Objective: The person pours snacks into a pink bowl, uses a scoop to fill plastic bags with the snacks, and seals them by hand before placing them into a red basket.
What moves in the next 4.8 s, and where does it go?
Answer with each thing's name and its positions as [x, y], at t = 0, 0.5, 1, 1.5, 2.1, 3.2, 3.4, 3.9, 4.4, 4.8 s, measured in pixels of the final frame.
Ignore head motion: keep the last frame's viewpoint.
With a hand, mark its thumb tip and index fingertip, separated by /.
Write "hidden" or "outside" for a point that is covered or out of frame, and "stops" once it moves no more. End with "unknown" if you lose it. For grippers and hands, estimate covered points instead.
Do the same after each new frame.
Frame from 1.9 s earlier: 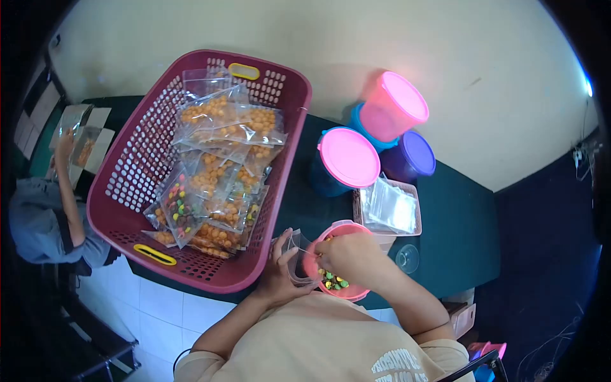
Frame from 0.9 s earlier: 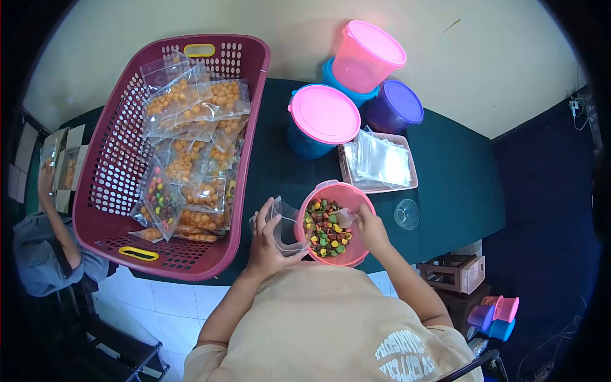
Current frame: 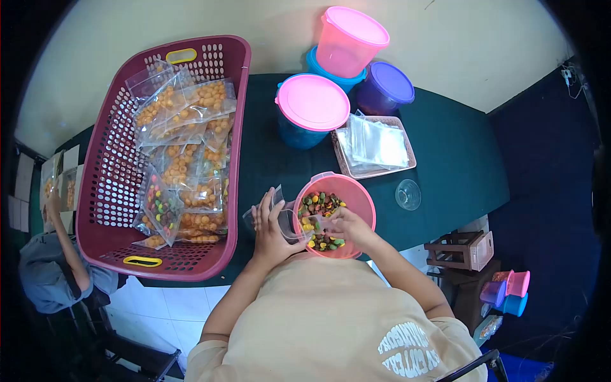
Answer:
small clear plastic scoop: [316, 223] [327, 206] [348, 201] [333, 200] [436, 182] [345, 195] [331, 204] [310, 199] [304, 208] [318, 204]
clear zip bag with colorful snacks: [284, 217] [281, 201] [292, 209] [299, 214] [307, 197] [323, 231] [292, 244] [289, 231] [291, 220] [292, 227]
left hand: [306, 239]/[282, 202] [297, 220]/[276, 185] [302, 237]/[286, 190] [309, 247]/[290, 184] [321, 237]/[282, 154] [321, 264]/[327, 199] [310, 256]/[286, 210] [304, 231]/[279, 193] [308, 220]/[283, 180] [305, 237]/[281, 195]
right hand: [332, 222]/[330, 221] [353, 206]/[350, 204] [386, 200]/[384, 198] [375, 186]/[377, 181] [492, 226]/[499, 225] [358, 210]/[352, 202] [343, 208]/[338, 207] [318, 201]/[315, 201] [313, 220]/[311, 218] [329, 197]/[326, 195]

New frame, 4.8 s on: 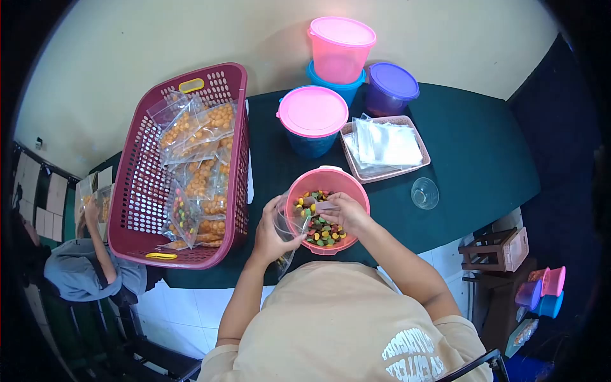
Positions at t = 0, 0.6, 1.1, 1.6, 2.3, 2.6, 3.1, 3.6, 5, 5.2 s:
small clear plastic scoop: [321, 206] [323, 200] [323, 203] [305, 218] [434, 186] [431, 198] hidden hidden [429, 204] [429, 204]
clear zip bag with colorful snacks: [289, 226] [285, 229] [292, 227] [295, 230] [255, 228] [274, 227] [284, 245] [257, 269] [263, 249] [267, 248]
round pink lid: [313, 111] [313, 111] [313, 111] [313, 111] [313, 111] [313, 111] [313, 111] [317, 116] [330, 210] [329, 207]
left hand: [304, 237]/[278, 197] [298, 245]/[275, 203] [304, 250]/[282, 205] [305, 250]/[288, 206] [280, 271]/[226, 205] [299, 253]/[243, 208] [314, 259]/[247, 229] [290, 283]/[218, 263] [286, 274]/[227, 234] [290, 273]/[232, 233]
right hand: [331, 199]/[329, 197] [353, 192]/[352, 191] [366, 195]/[366, 193] [339, 209]/[340, 203] [452, 194]/[452, 193] [440, 208]/[440, 206] [361, 158]/[360, 144] [334, 142]/[334, 136] [285, 226]/[282, 214] [285, 229]/[281, 219]

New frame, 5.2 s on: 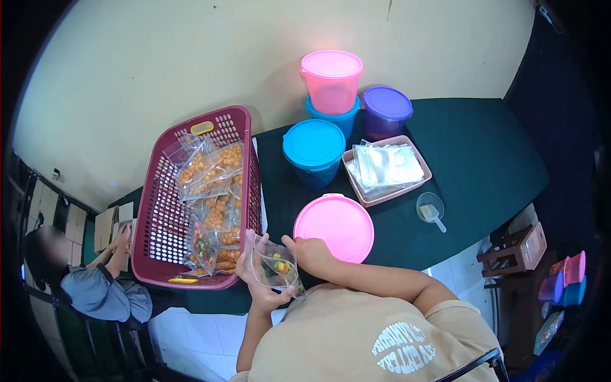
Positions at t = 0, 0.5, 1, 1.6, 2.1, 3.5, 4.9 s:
clear zip bag with colorful snacks: [275, 265] [280, 263] [277, 255] [314, 197] [313, 219] [319, 255] [324, 261]
left hand: [297, 286]/[244, 252] [300, 284]/[247, 247] [290, 290]/[227, 238] [305, 246]/[298, 227] [308, 263]/[301, 246] [287, 254]/[287, 252] [311, 260]/[307, 260]
right hand: [295, 252]/[290, 243] [295, 253]/[291, 242] [296, 242]/[290, 216] [333, 234]/[337, 218] [333, 255]/[332, 239] [345, 243]/[339, 241] [335, 258]/[334, 252]

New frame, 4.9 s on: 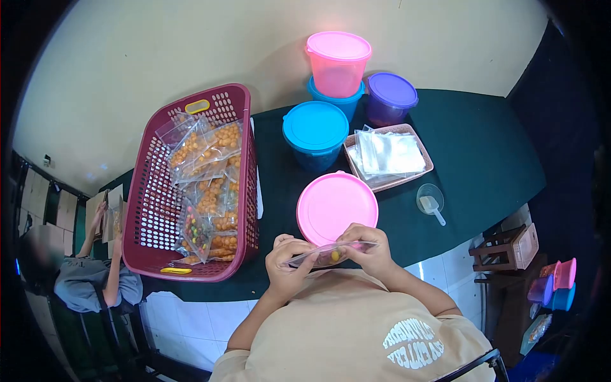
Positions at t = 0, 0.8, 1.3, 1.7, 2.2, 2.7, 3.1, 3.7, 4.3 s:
clear zip bag with colorful snacks: [329, 255] [333, 255] [335, 254] [335, 253] [336, 251] [335, 247] [334, 249] [337, 218] [335, 222]
left hand: [315, 254]/[311, 254] [326, 256]/[322, 255] [324, 254]/[323, 253] [325, 253]/[322, 253] [326, 254]/[321, 254] [312, 250]/[306, 254] [304, 253]/[295, 255] [336, 266]/[281, 218] [289, 216]/[294, 191]
right hand: [341, 251]/[340, 245] [333, 253]/[336, 242] [334, 250]/[338, 238] [334, 249]/[338, 239] [341, 237]/[350, 233] [349, 228]/[358, 226] [365, 225]/[374, 223] [402, 224]/[407, 219] [380, 260]/[359, 234]

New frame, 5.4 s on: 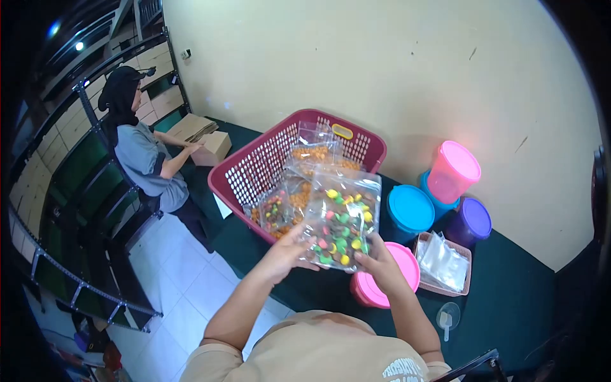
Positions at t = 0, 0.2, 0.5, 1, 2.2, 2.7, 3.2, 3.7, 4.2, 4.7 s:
clear zip bag with colorful snacks: [340, 220] [300, 176] [301, 175] [296, 189] [315, 202] stops
empty clear zip bag: hidden hidden hidden hidden [449, 262] [454, 263] [420, 274] [400, 282] [419, 285] [407, 295]
left hand: [315, 239]/[320, 223] [274, 193]/[277, 181] [276, 192]/[278, 180] [272, 184]/[269, 173] [324, 245]/[330, 241] [375, 282]/[376, 271] [396, 274]/[397, 263] [378, 281]/[383, 269] [375, 284]/[368, 268] [413, 303]/[408, 301]
right hand: [354, 254]/[359, 234] [311, 204]/[319, 185] [306, 200]/[320, 184] [313, 195]/[337, 184] [434, 281]/[443, 268] [452, 272]/[452, 269] [425, 298]/[435, 284] [431, 291]/[428, 286] [447, 300]/[445, 301] [410, 316]/[412, 315]

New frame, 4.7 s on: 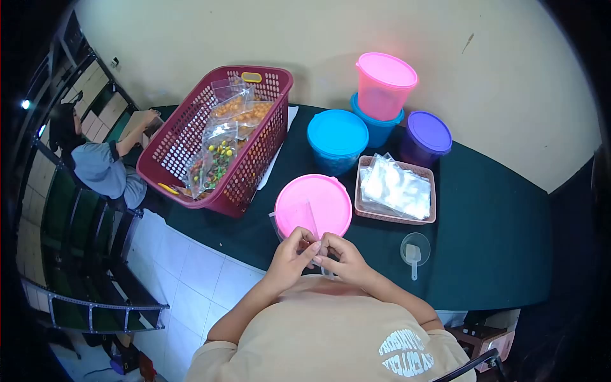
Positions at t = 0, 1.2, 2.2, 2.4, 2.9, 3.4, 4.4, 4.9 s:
empty clear zip bag: [307, 234] [312, 247] [300, 235] [304, 248] [304, 252] [283, 243] [247, 222] [236, 222]
round pink lid: [313, 208] [313, 208] [313, 208] [313, 208] [313, 208] [313, 208] [330, 155] [335, 132]
left hand: [317, 244]/[316, 241] [311, 242]/[315, 246] [292, 260]/[286, 256] [316, 269]/[295, 225] [318, 279]/[320, 224] [300, 263]/[288, 221] [267, 252]/[240, 207] [256, 252]/[228, 206]
right hand: [315, 260]/[323, 258] [313, 257]/[318, 255] [334, 240]/[335, 233] [327, 247]/[321, 239] [318, 245]/[313, 237] [313, 240]/[311, 230] [334, 194]/[336, 188] [337, 159]/[339, 151]

